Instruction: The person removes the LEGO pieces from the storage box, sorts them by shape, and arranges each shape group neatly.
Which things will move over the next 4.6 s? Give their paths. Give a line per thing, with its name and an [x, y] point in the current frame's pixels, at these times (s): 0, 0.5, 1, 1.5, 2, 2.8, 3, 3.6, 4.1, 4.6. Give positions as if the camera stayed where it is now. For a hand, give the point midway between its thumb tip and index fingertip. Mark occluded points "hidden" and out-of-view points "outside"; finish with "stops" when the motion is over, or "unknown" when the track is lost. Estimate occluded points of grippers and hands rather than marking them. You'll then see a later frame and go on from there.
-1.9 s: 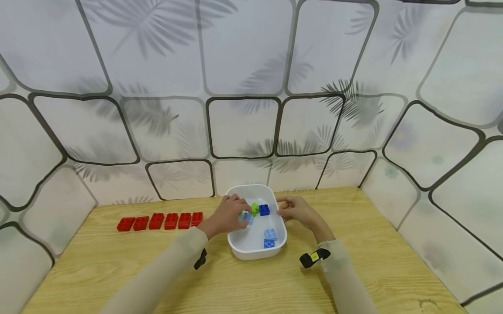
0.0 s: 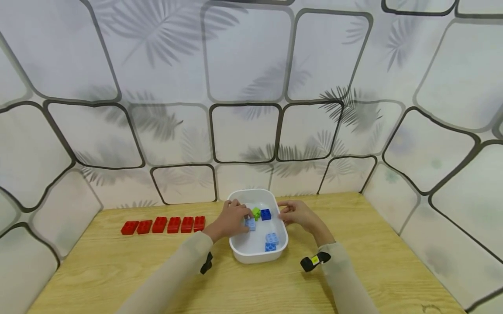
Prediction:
light blue square brick: [250, 223] [249, 212] [208, 203] [180, 221] [192, 231] [197, 236] stops
left hand: [251, 224] [249, 213] [207, 205] [181, 222] [194, 233] [199, 237] [199, 237] [199, 238] [200, 233] [214, 217]

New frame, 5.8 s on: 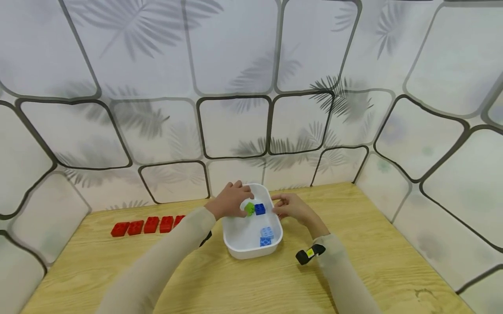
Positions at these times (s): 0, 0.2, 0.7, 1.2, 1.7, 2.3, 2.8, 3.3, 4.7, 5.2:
lime green square brick: [249, 208] [249, 208] [249, 208] [250, 208] [251, 208] [237, 200] [197, 206] [175, 222] [176, 236] [178, 235]
left hand: [251, 206] [252, 208] [253, 208] [252, 210] [252, 207] [238, 199] [197, 206] [175, 221] [174, 237] [175, 237]

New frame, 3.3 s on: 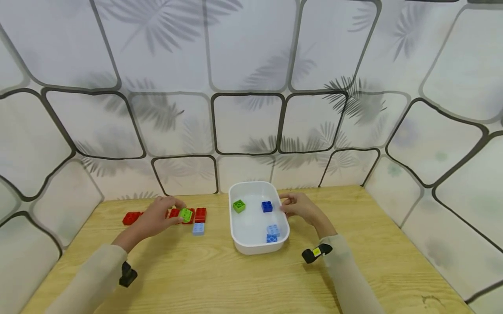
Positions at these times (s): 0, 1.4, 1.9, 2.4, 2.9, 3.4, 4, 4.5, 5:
lime green square brick: [185, 215] [185, 229] stops
left hand: [185, 214] [182, 229] [184, 230] [184, 230] [196, 212] [243, 187] [275, 190] [273, 201] [270, 207]

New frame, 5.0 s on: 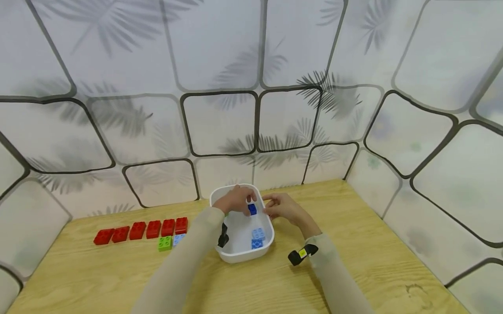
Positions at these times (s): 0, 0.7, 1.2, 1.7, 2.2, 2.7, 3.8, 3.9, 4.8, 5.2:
dark blue square brick: [252, 209] [251, 209] [252, 201] [250, 186] [240, 176] [210, 184] [153, 226] [151, 228] [149, 239] [149, 239]
left hand: [252, 208] [251, 208] [253, 201] [252, 187] [241, 177] [211, 185] [155, 227] [153, 228] [151, 238] [152, 237]

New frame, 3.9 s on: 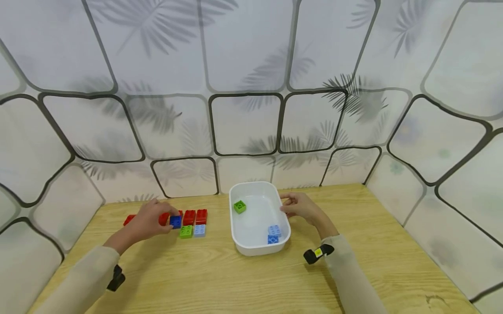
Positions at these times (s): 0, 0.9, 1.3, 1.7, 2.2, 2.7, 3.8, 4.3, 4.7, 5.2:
dark blue square brick: [175, 222] [173, 232] stops
light blue square brick: [273, 230] [273, 230] [273, 230] [273, 230] [273, 230] [273, 230] [272, 230] [265, 227] [263, 227] [262, 215]
left hand: [177, 222] [175, 231] [175, 230] [190, 216] [245, 212] [275, 224] [274, 230] [266, 228] [265, 228] [263, 216]

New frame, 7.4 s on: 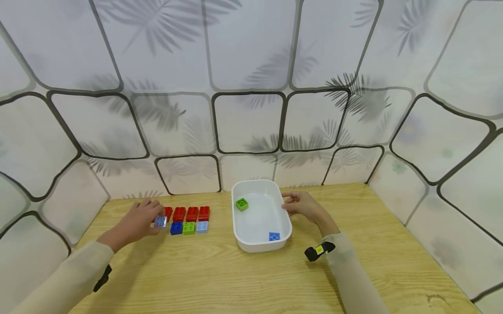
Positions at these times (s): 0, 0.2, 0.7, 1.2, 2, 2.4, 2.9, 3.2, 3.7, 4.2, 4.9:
light blue square brick: [160, 222] [161, 226] [162, 228] [163, 228] stops
left hand: [162, 223] [163, 228] [165, 230] [167, 231] [169, 230] [179, 219] [214, 201] [234, 198] [249, 201] [247, 201] [246, 205]

